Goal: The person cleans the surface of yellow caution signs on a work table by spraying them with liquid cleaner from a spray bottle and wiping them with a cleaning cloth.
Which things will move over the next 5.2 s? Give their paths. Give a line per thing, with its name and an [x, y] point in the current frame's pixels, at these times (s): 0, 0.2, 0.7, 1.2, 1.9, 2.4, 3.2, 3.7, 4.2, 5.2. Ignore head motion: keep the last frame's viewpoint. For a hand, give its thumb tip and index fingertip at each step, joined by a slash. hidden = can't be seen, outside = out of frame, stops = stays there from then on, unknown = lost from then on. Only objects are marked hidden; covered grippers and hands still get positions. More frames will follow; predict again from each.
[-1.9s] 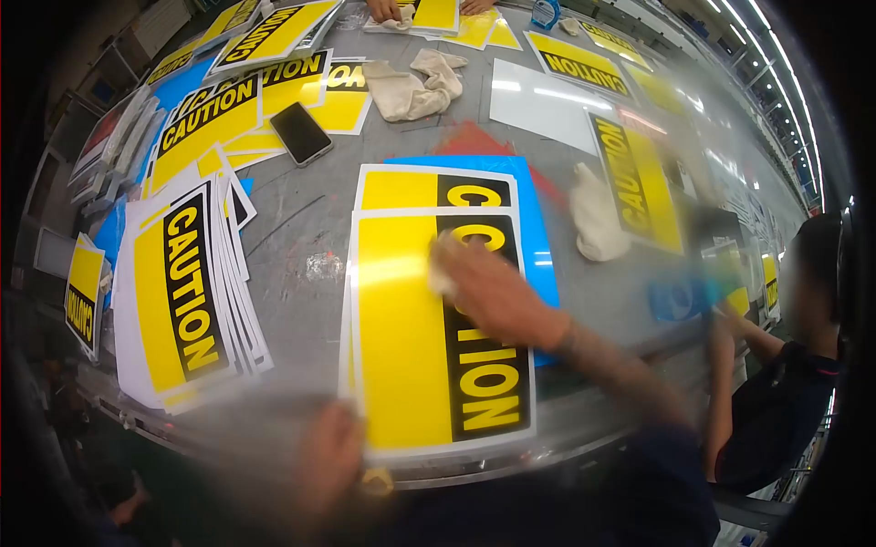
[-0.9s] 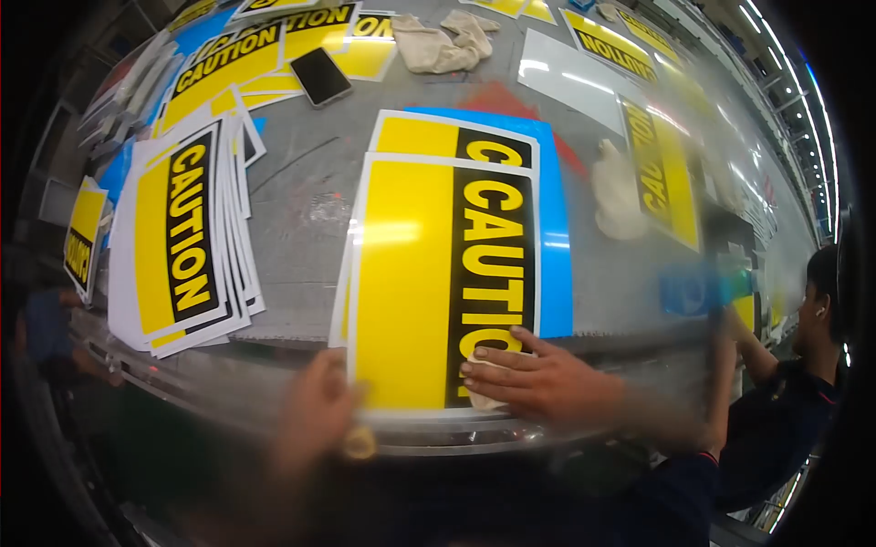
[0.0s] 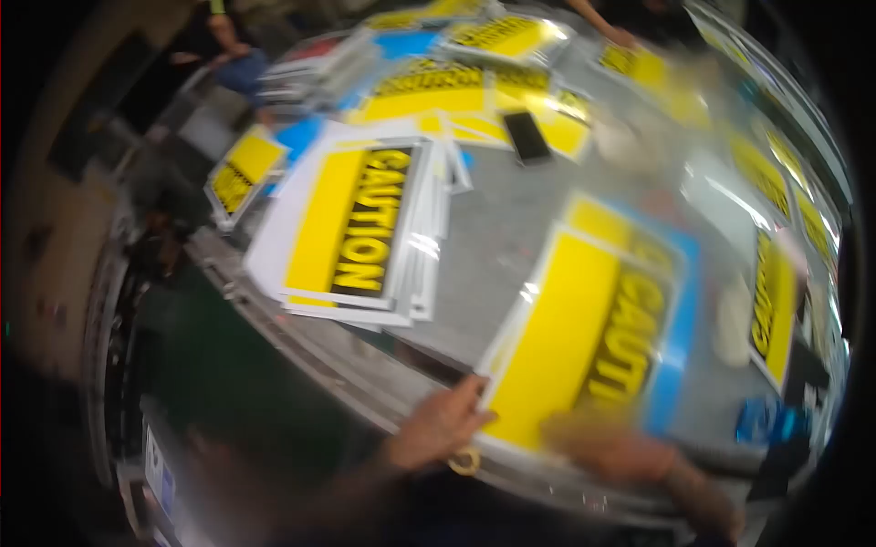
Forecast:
yellow caution sign: [575, 349] [581, 351] [579, 352] [588, 325] [581, 322] [579, 322] [578, 328] [585, 319] [581, 314] [578, 313]
cream cleaning cloth: [564, 435] [592, 405] [585, 445] [647, 347] [630, 410] [631, 400] [657, 478] [625, 417] [639, 309] [607, 259]
left hand: [489, 417]/[481, 386] [485, 411]/[487, 387] [487, 411]/[485, 386] [505, 385]/[492, 320] [507, 396]/[490, 326] [509, 397]/[490, 326] [504, 394]/[491, 325] [511, 398]/[491, 328] stops
right hand: [575, 452]/[548, 431] [597, 431]/[580, 407] [590, 468]/[569, 462] [641, 372]/[652, 338] [634, 435]/[624, 417] [641, 418]/[630, 400] [664, 474]/[652, 475] [628, 396]/[626, 368] [628, 315]/[640, 281] [577, 306]/[577, 268]

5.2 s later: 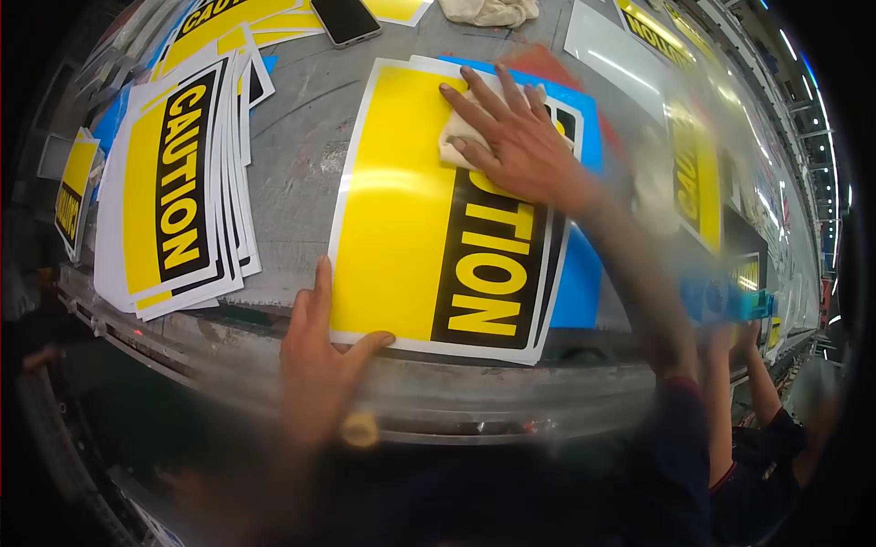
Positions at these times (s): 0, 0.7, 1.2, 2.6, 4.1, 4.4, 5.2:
yellow caution sign: [445, 208] [444, 208] [451, 197] [458, 207] [440, 204] [440, 203] [417, 198]
cream cleaning cloth: [472, 130] [380, 125] [481, 84] [611, 213] [580, 287] [504, 249] [510, 149]
left hand: [385, 346]/[328, 262] [382, 342]/[322, 263] [388, 337]/[321, 264] [383, 341]/[320, 266] [382, 335]/[318, 261] [385, 337]/[319, 264] [338, 315]/[323, 267]
right hand: [443, 197]/[432, 149] [349, 146]/[336, 103] [514, 102]/[507, 69] [602, 237]/[601, 187] [578, 225]/[559, 191] [540, 198]/[558, 131] [498, 195]/[493, 130]

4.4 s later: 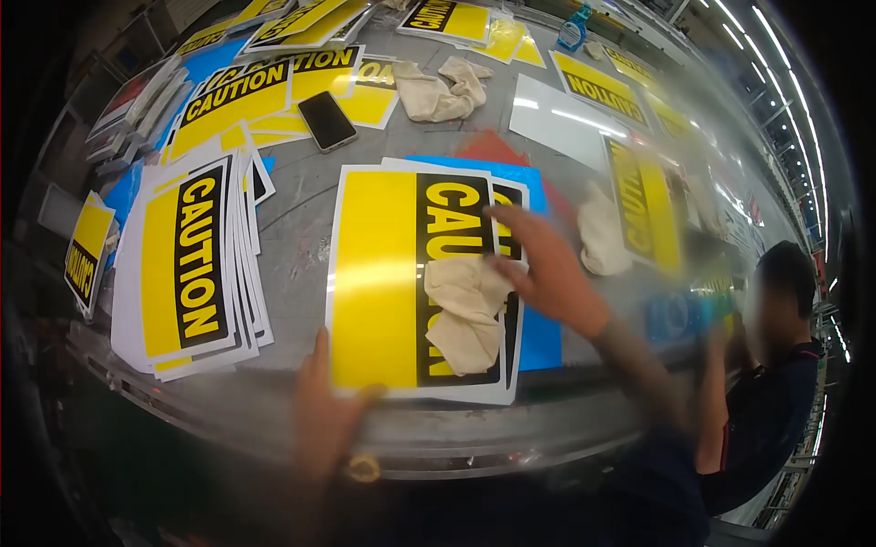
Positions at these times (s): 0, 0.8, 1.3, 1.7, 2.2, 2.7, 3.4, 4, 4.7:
yellow caution sign: [415, 280] [396, 278] [403, 273] [403, 273] [401, 275] [399, 275] [408, 270] [412, 275] [413, 277]
cream cleaning cloth: [465, 309] [464, 230] [453, 413] [467, 187] [454, 272] [447, 256] [451, 363] [446, 355] [495, 373]
left hand: [380, 390]/[323, 334] [341, 371]/[326, 336] [345, 366]/[343, 337] [342, 364]/[341, 338] [347, 366]/[338, 342] [350, 364]/[337, 341] stops
right hand: [489, 265]/[495, 211] [459, 269]/[449, 217] [471, 405]/[435, 390] [462, 215]/[448, 181] [454, 317]/[422, 283] [456, 301]/[426, 273] [460, 381]/[420, 361] [459, 382]/[422, 365] [508, 401]/[478, 388]

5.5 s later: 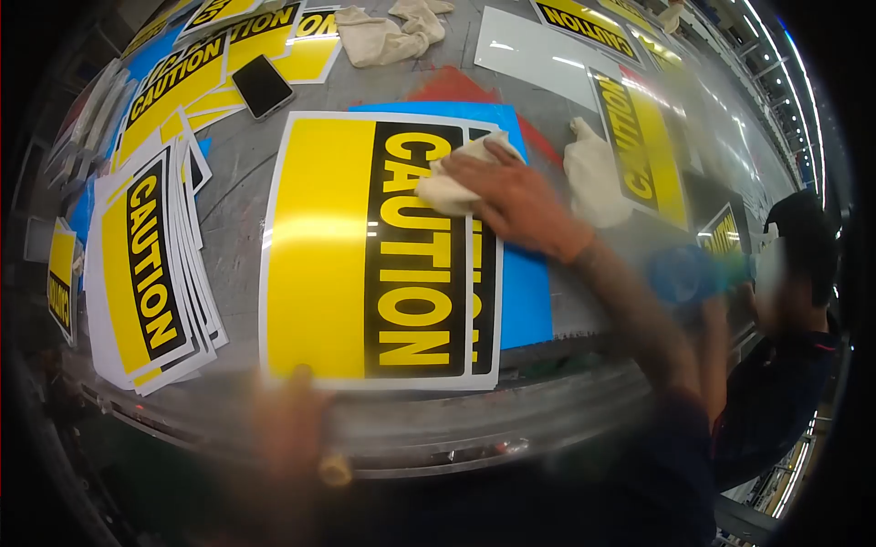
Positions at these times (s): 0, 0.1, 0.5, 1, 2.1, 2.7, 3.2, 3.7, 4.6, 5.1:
yellow caution sign: [367, 246] [366, 244] [366, 243] [366, 240] [367, 244] [368, 242] [367, 247] [361, 252] [135, 277] [134, 276]
cream cleaning cloth: [463, 175] [459, 151] [441, 180] [432, 142] [384, 146] [442, 233] [401, 341] [471, 93] [524, 343] [521, 344]
left hand: [309, 374]/[287, 343] [313, 374]/[301, 353] [311, 372]/[288, 340] [307, 371]/[297, 348] [311, 370]/[290, 338] [309, 367]/[294, 332] [304, 364]/[294, 330] [307, 363]/[295, 327] [119, 369]/[115, 344] [128, 363]/[111, 350]
right hand: [472, 201]/[443, 165] [464, 172]/[445, 132] [446, 215]/[423, 170] [437, 162]/[420, 124] [394, 159]/[366, 125] [452, 197]/[433, 187] [429, 358]/[369, 339] [482, 118]/[470, 98] [561, 322]/[550, 288] [561, 325]/[551, 289]

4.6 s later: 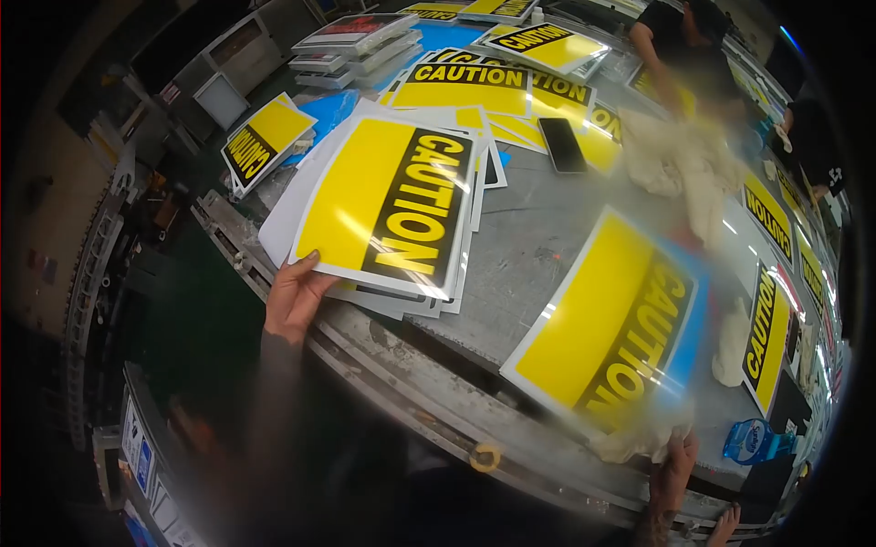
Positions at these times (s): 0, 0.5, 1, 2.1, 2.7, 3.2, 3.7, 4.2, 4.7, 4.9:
cream cleaning cloth: [643, 435] [641, 435] [661, 437] [767, 470] [736, 431] [716, 433] [719, 419] [721, 403] [717, 416] [699, 430]
small clear spray bottle: hidden hidden hidden hidden [677, 488] [651, 467] [683, 436] [728, 341] [726, 353] [699, 362]
left hand: [314, 255]/[320, 234] [320, 256]/[299, 232] [323, 245]/[309, 216] [525, 386]/[531, 321] [523, 350]/[536, 319] [511, 341]/[529, 309] [511, 344]/[521, 304] stops
right hand: [676, 428]/[677, 406] [676, 430]/[677, 407] [692, 434]/[690, 411] [789, 444]/[805, 433] [679, 491]/[673, 456] [657, 482]/[652, 443] [675, 450]/[681, 419] [714, 361]/[715, 337] [707, 373]/[710, 343] [684, 385]/[694, 346]

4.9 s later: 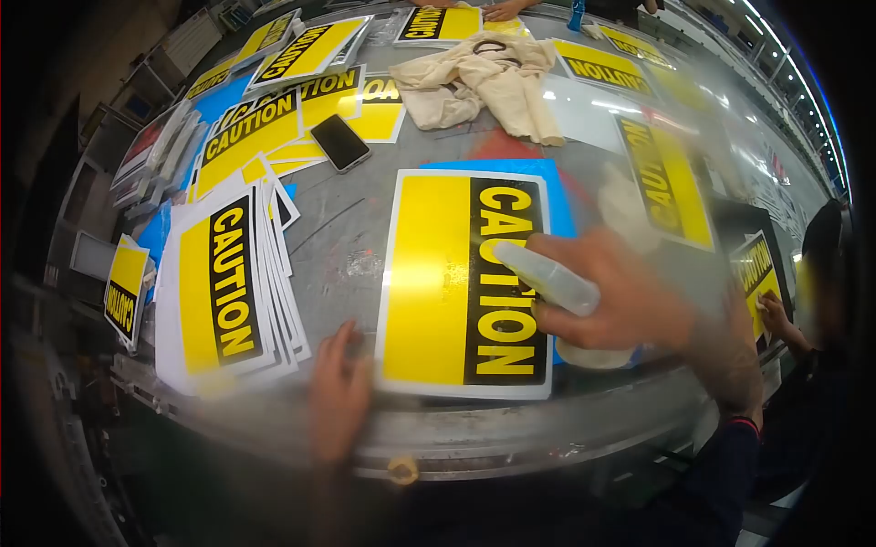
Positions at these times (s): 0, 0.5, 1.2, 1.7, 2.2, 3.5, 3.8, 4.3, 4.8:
cream cleaning cloth: [597, 350] [644, 344] [694, 336] [664, 351] [636, 363] [547, 166] [518, 183] [522, 203] [512, 331]
small clear spray bottle: [547, 278] [658, 301] [739, 264] hidden hidden hidden hidden hidden hidden
left hand: [365, 361]/[350, 321] [355, 359]/[351, 330] [307, 355]/[307, 337] [301, 264]/[318, 252] [370, 288]/[377, 278] [390, 368]/[384, 287] [394, 388]/[383, 297] stops
right hand: [542, 314]/[530, 265] [635, 345]/[612, 297] [699, 284]/[699, 234] [731, 244]/[738, 220] [653, 333]/[671, 319] [542, 181]/[541, 148] [524, 193]/[513, 168] [525, 216]/[522, 189] [518, 342]/[503, 321]

